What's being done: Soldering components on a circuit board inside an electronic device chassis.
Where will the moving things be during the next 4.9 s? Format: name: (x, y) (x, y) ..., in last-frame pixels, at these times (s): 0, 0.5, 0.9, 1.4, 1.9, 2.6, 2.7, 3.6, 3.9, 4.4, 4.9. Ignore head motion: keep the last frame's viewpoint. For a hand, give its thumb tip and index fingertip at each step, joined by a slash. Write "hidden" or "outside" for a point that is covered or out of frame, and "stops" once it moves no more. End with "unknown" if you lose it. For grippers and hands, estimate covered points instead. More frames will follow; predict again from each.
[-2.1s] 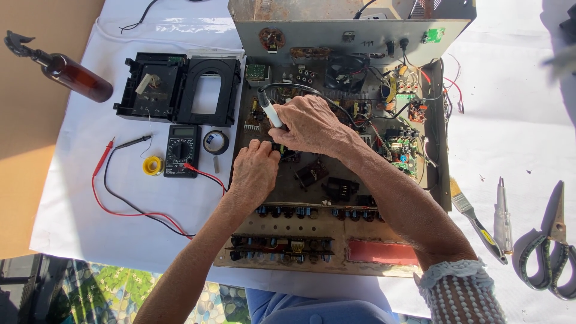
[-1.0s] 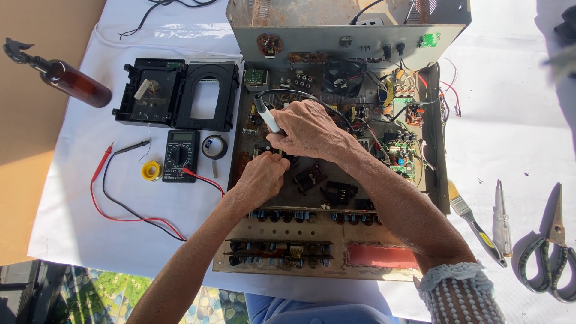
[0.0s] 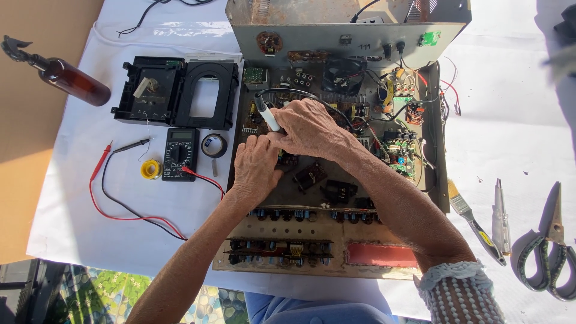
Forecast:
white soldering iron with black cord: (269, 118) (270, 119) (269, 119) (277, 112) (276, 113) (277, 114) (278, 114) (271, 129) (267, 130) (265, 136) (268, 139)
right hand: (269, 129)/(292, 134) (270, 129)/(291, 133) (272, 129)/(290, 134) (275, 128)/(300, 134) (276, 128)/(301, 134) (278, 130)/(301, 135) (278, 130)/(301, 136) (272, 140)/(294, 142) (272, 140)/(292, 143) (271, 147)/(281, 148) (276, 155)/(275, 145)

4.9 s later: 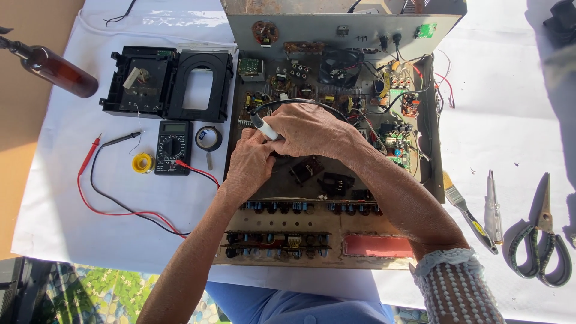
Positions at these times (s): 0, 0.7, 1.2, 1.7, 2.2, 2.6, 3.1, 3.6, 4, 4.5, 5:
white soldering iron with black cord: (266, 130) (262, 123) (261, 134) (261, 134) (268, 133) (282, 134) (304, 130) (317, 130) (326, 135) (313, 131) (304, 135)
left hand: (269, 161)/(273, 150) (270, 159)/(270, 149) (267, 158)/(267, 148) (268, 159)/(267, 150) (271, 163)/(270, 153) (272, 161)/(275, 149) (270, 160)/(278, 140) stops
right hand: (275, 146)/(273, 136) (264, 140)/(281, 135) (269, 147)/(276, 140) (271, 152)/(269, 139) (269, 150)/(281, 141) (276, 152)/(303, 147) (284, 152)/(298, 148) (294, 148)/(298, 146) (297, 155)/(302, 145) (290, 147)/(295, 139) (281, 150)/(292, 138)

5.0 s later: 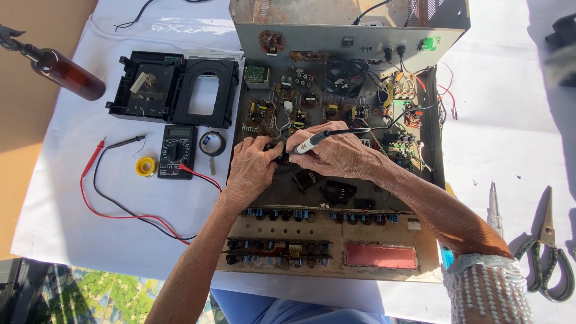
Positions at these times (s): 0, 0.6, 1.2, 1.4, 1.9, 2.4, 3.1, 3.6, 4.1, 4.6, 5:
white soldering iron with black cord: (308, 144) (297, 144) (294, 140) (295, 142) (294, 143) (289, 139) (284, 141) (265, 125) (266, 111) stops
left hand: (273, 165)/(282, 147) (273, 164)/(278, 153) (273, 164)/(284, 148) (268, 163)/(280, 152) (267, 163)/(282, 153) (266, 164)/(278, 157) (266, 164)/(276, 160) (267, 166)/(272, 163) (269, 166)/(277, 156) (265, 169)/(280, 156) (266, 167)/(284, 148)
right hand: (285, 158)/(295, 146) (286, 159)/(304, 153) (286, 164)/(309, 161) (282, 164)/(303, 162) (280, 164)/(299, 160) (277, 158)/(298, 155) (275, 157)/(296, 156) (272, 141)/(290, 145) (266, 127)/(276, 128) (270, 130)/(286, 137) (269, 130)/(285, 135)

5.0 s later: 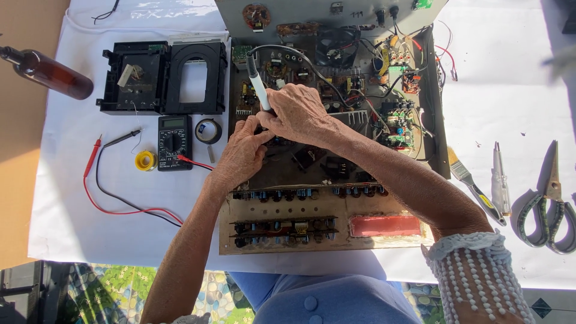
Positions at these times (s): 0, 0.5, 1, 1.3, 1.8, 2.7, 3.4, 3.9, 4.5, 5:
white soldering iron with black cord: (259, 90) (253, 104) (253, 106) (253, 104) (255, 107) (276, 107) (275, 110) (270, 116) stops
left hand: (264, 148)/(281, 127) (262, 150)/(272, 137) (257, 143)/(271, 137) (257, 140)/(273, 135) (254, 137)/(269, 138) (258, 136)/(275, 132) (254, 136)/(276, 127) (256, 140)/(273, 135) (258, 135)/(268, 138) (258, 139)/(265, 137)
right hand: (263, 110)/(280, 113) (261, 124)/(274, 121) (261, 125)/(274, 122) (258, 123)/(276, 121) (262, 124)/(279, 124) (259, 124)/(282, 127) (269, 127)/(276, 123) (267, 133)/(273, 124) stops

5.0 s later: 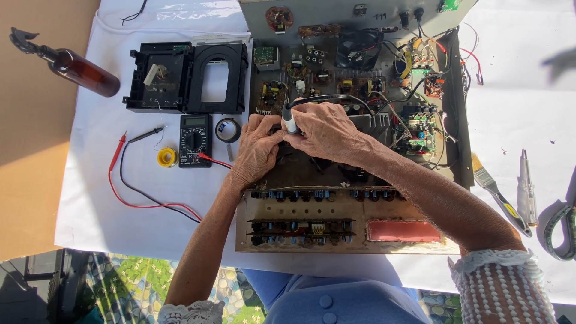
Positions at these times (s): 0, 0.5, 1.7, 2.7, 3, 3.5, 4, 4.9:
white soldering iron with black cord: (289, 121) (291, 122) (301, 113) (314, 81) (315, 79) (301, 99) (299, 106) (302, 104)
left hand: (277, 140)/(284, 139) (275, 143)/(288, 136) (279, 136)/(294, 129) (275, 137)/(277, 139) (280, 136)/(291, 136) (270, 136)/(276, 104) (271, 133)/(277, 106) (271, 132)/(280, 109)
right hand: (288, 134)/(293, 127) (288, 134)/(296, 129) (289, 129)/(293, 122) (264, 119)/(266, 121) (287, 111)/(287, 105) (288, 119)/(287, 115) (280, 122)/(281, 115) (285, 120)/(289, 117)

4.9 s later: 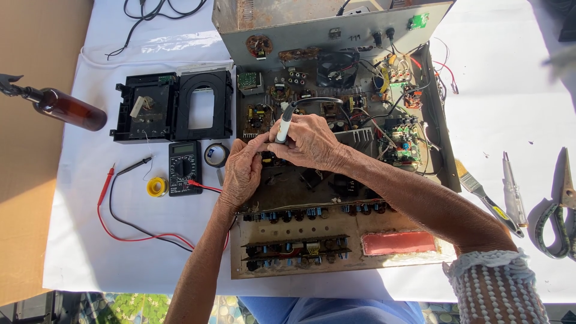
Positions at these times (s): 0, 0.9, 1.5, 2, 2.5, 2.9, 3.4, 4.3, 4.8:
left hand: (258, 154)/(264, 132) (258, 154)/(267, 137) (256, 155)/(268, 139) stops
right hand: (269, 143)/(273, 140) (265, 149)/(282, 146) (264, 149)/(282, 147) (266, 150)/(285, 150) (265, 151)/(287, 150) (264, 143)/(282, 147) (264, 151)/(285, 149) (268, 149)/(283, 149) (267, 144)/(286, 145)

